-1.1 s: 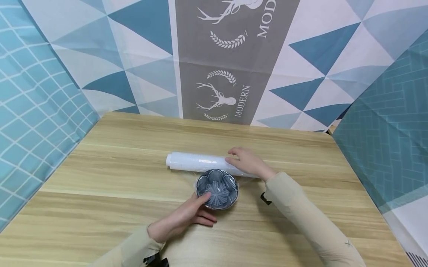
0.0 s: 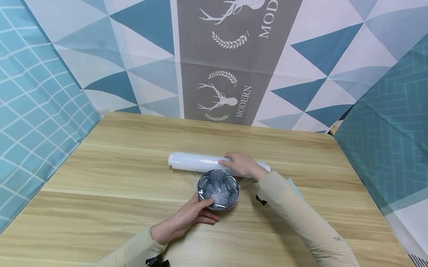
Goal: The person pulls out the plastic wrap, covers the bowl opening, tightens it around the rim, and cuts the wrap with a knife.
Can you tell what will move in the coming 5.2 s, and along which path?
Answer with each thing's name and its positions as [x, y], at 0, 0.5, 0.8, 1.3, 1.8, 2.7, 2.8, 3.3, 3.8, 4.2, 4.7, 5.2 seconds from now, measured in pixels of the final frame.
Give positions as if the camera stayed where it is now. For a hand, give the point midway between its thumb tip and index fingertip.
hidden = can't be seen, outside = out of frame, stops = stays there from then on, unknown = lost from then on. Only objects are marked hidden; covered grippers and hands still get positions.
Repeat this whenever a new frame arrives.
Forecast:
dark blue flower-patterned bowl: [218, 191] [218, 189] [217, 187] [217, 188] [216, 187] [216, 188] [216, 188] [214, 186] [212, 185] stops
roll of plastic wrap: [219, 165] [224, 165] [227, 167] [233, 168] [237, 171] [246, 183] [246, 184] [247, 189] stops
left hand: [208, 195] [204, 192] [203, 191] [203, 189] [201, 188] [198, 184] [198, 183] [198, 178] [196, 175] [197, 174] stops
right hand: [218, 161] [226, 163] [228, 163] [233, 165] [237, 169] [242, 180] [241, 181] [244, 185] [244, 187] stops

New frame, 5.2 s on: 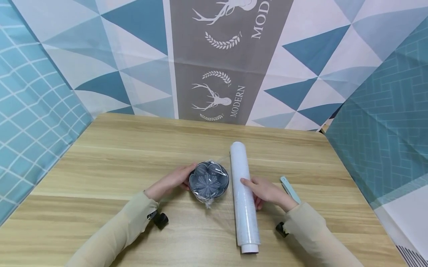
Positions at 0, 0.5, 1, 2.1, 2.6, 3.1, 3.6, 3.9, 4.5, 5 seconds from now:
light blue folding knife: [290, 190] [290, 190] hidden [291, 190] [290, 191] [282, 190] [273, 183] [270, 177] [258, 172] [245, 171]
left hand: [192, 171] [196, 163] [220, 160] [259, 174] [266, 179] [265, 186] [266, 185] [266, 182] [252, 176] [237, 172]
right hand: [242, 187] [246, 182] [262, 179] [282, 182] [282, 188] [276, 185] [271, 174] [268, 168] [257, 164] [243, 162]

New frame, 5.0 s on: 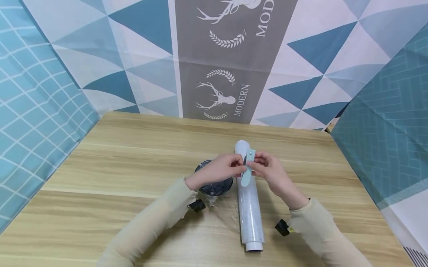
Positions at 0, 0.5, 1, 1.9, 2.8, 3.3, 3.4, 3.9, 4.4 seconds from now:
light blue folding knife: [248, 168] [238, 168] [236, 169] [241, 166] [242, 163] [242, 166] [241, 167] [239, 170] [240, 172]
left hand: [241, 170] [233, 167] [229, 167] [229, 166] [224, 160] [225, 160] [225, 161] stops
right hand: [246, 160] [237, 159] [235, 160] [237, 160] [239, 161] [240, 166] [240, 167] [238, 171] [238, 173]

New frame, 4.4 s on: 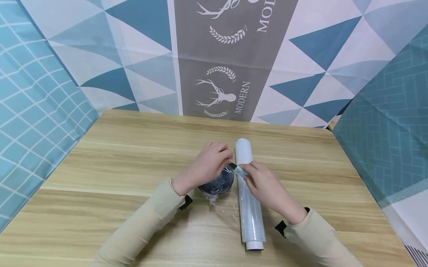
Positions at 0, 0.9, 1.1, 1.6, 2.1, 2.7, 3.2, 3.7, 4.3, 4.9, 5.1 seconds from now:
light blue folding knife: [241, 171] [241, 159] [241, 156] [244, 152] [242, 153] [243, 152] [242, 153] [240, 153] stops
left hand: [228, 162] [227, 150] [228, 146] [223, 138] [218, 147] [219, 153] [219, 154] [218, 153] stops
right hand: [239, 172] [239, 160] [239, 157] [243, 152] [242, 153] [242, 152] [239, 154] [238, 154] [237, 155] stops

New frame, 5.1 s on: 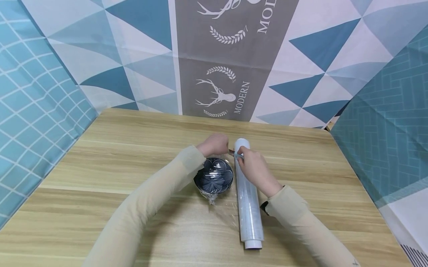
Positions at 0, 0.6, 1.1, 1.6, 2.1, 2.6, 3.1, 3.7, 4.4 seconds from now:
light blue folding knife: [237, 155] [236, 153] [237, 156] [237, 157] [238, 158] [240, 163] [243, 166] [245, 175] [245, 186]
right hand: [235, 157] [232, 154] [235, 156] [235, 158] [235, 158] [238, 163] [241, 166] [243, 175] [245, 186]

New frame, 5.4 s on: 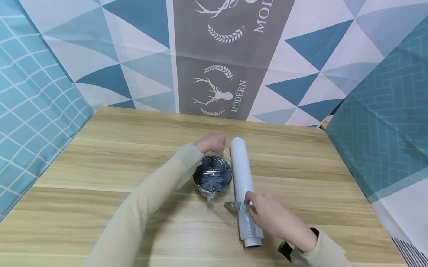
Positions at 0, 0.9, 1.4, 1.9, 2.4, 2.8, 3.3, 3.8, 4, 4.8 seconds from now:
light blue folding knife: [243, 208] [247, 227] [249, 237] [253, 253] [284, 198] [302, 172] [297, 176] [293, 178] stops
left hand: [215, 147] [214, 146] [214, 146] [213, 145] [212, 143] [214, 141] [220, 141] [226, 155] [225, 156] [223, 158]
right hand: [244, 209] [247, 230] [250, 243] [254, 255] [284, 198] [301, 176] [298, 185] [297, 185] stops

